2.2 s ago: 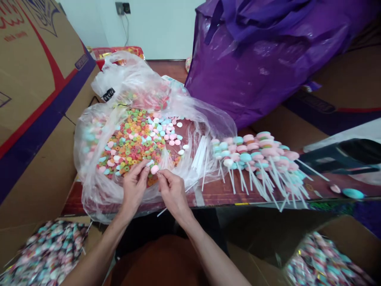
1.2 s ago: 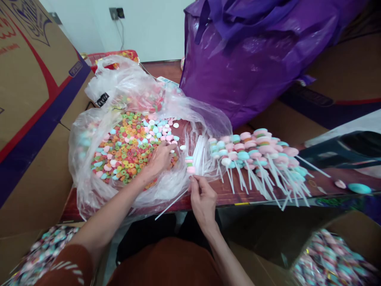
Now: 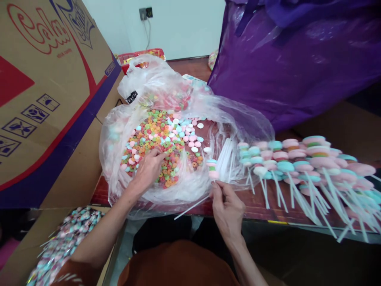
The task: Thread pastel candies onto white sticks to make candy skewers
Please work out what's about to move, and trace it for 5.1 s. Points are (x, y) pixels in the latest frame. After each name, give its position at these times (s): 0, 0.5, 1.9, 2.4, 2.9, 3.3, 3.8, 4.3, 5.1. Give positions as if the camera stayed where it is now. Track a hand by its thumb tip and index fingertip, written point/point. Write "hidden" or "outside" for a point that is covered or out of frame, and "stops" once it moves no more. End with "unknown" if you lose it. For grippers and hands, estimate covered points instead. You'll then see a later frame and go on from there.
pastel candy skewer: (213, 171) (210, 171) (173, 174) (169, 175) (168, 177) (169, 178) (196, 169) (207, 172) (209, 172)
left hand: (162, 159)/(168, 160) (163, 162)/(168, 162) (162, 162)/(163, 157) (159, 158)/(161, 156) (162, 160)/(164, 159) (168, 165)/(171, 164) (188, 150)/(192, 150) (202, 144)/(201, 151) (207, 161)/(209, 165)
right hand: (214, 184)/(210, 185) (212, 185)/(208, 186) (179, 186)/(173, 188) (176, 187)/(172, 191) (177, 187)/(174, 194) (174, 187)/(170, 193) (198, 178)/(194, 186) (209, 182)/(203, 188) (210, 184)/(204, 190)

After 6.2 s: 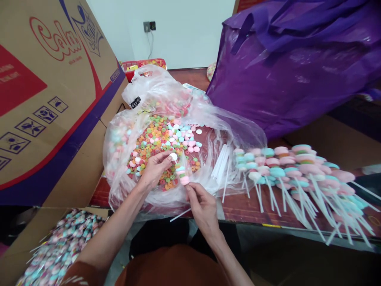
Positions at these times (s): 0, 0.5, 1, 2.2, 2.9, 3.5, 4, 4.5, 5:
pastel candy skewer: (183, 176) (181, 175) (178, 172) (243, 190) (257, 196) (237, 170) stops
bunch of white sticks: (221, 164) (221, 164) (221, 164) (221, 164) (221, 164) (221, 164) (217, 139) (208, 141) (216, 144)
clear plastic bag of candies: (164, 153) (164, 153) (164, 153) (154, 149) (157, 155) stops
white round candy: (173, 157) (174, 161) (177, 163) (239, 176) (257, 175) (234, 162) stops
left hand: (174, 157)/(174, 152) (173, 162)/(176, 157) (174, 164)/(178, 160) (183, 155)/(184, 156) (229, 176)/(230, 172) (209, 168)/(209, 168) (196, 166)/(196, 159) (196, 171)/(198, 162) (203, 159)/(200, 165)
right hand: (188, 188)/(184, 192) (185, 184)/(183, 194) (181, 179)/(180, 189) (250, 208)/(241, 206) (258, 214)/(250, 214) (241, 185)/(237, 183) (211, 150)/(205, 146) (199, 150)/(201, 148) (206, 149)/(203, 150)

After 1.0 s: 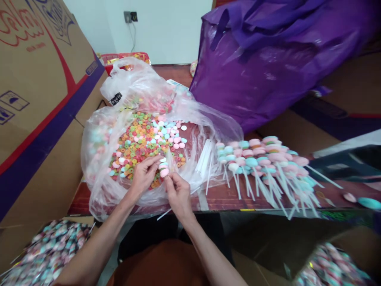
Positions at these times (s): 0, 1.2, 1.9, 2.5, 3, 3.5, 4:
pastel candy skewer: (164, 169) (224, 182) (236, 185) (218, 163) stops
bunch of white sticks: (205, 158) (205, 158) (205, 158) (205, 158) (199, 134) (191, 136) (198, 140)
clear plastic bag of candies: (148, 151) (139, 148) (143, 154) stops
white round candy: (163, 160) (220, 169) (235, 166) (216, 155) stops
left hand: (160, 162)/(163, 158) (169, 153)/(170, 153) (212, 169)/(213, 165) (194, 163)/(194, 163) (181, 162)/(181, 156) (182, 167)/(183, 159) (188, 155)/(185, 161)
right hand: (167, 176)/(166, 186) (229, 198)/(222, 196) (237, 202)/(230, 202) (223, 176)/(219, 175) (194, 146)/(189, 142) (184, 147)/(186, 144) (190, 145)/(188, 146)

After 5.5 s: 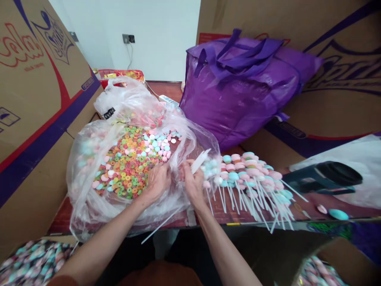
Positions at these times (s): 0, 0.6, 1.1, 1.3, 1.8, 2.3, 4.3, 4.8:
bunch of white sticks: (199, 161) (183, 142) (186, 152) (172, 141) (166, 133) (152, 192) hidden (168, 138)
clear plastic bag of candies: (137, 165) (135, 166) (136, 166) (128, 167) (127, 164) (130, 165) (128, 161) (125, 162)
single white stick: (160, 226) (160, 226) (160, 226) (160, 226) (160, 226) (141, 230) hidden hidden
left hand: (167, 171)/(170, 174) (166, 169)/(168, 166) (169, 175)/(174, 175) (149, 155)/(155, 152) (134, 151)/(139, 149) (139, 154)/(140, 150) (147, 206)/(155, 193) (142, 197)/(148, 193)
right hand: (187, 161)/(182, 165) (174, 147)/(173, 150) (178, 155)/(181, 160) (157, 141)/(156, 145) (160, 142)/(160, 150) (152, 207)/(154, 187) unknown

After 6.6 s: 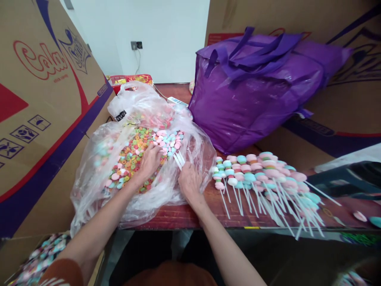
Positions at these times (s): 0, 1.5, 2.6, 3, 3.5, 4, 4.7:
white stick with pink candies: hidden (175, 167) (162, 178) (167, 176) (163, 174) (161, 177) (155, 178)
bunch of white sticks: (180, 162) (188, 170) stops
left hand: (162, 151)/(164, 152) (165, 159)/(168, 157) (156, 176)/(161, 170) (158, 163)/(161, 164) (157, 164)/(155, 163) (156, 168)/(151, 166) (152, 172)/(154, 170)
right hand: (188, 169)/(185, 169) (183, 178)/(176, 174) (168, 186)/(160, 183) (174, 184)/(167, 181) (170, 183)/(162, 180) (169, 185)/(162, 188) (161, 186)/(154, 182)

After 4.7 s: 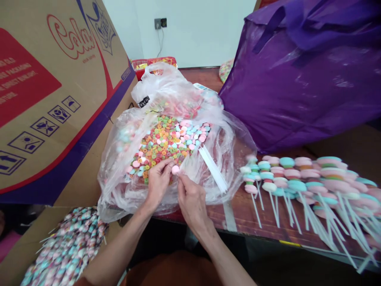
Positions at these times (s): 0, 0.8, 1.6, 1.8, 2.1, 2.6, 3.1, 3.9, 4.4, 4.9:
white stick with pink candies: (176, 170) (188, 164) (205, 166) (205, 166) (204, 167) (203, 167) (201, 167) (186, 171) (182, 172) (192, 168)
pink round candy: hidden hidden hidden hidden hidden hidden (184, 150) (177, 158) (178, 165) (189, 162)
left hand: (173, 163)/(175, 162) (187, 160)/(190, 156) (192, 143)/(195, 144) (189, 145)/(194, 142) (185, 140)/(186, 138) (187, 141)/(191, 143) (191, 152)/(186, 148) (181, 161)/(181, 153) (175, 169)/(182, 161) (178, 156)/(185, 152)
right hand: (183, 180)/(175, 174) (191, 168)/(183, 171) (210, 172)/(203, 179) (209, 173)/(203, 178) (208, 173)/(202, 179) (207, 173)/(201, 179) (206, 175)/(199, 173) (193, 178)/(186, 184) (187, 177)/(182, 184) (196, 174)/(192, 183)

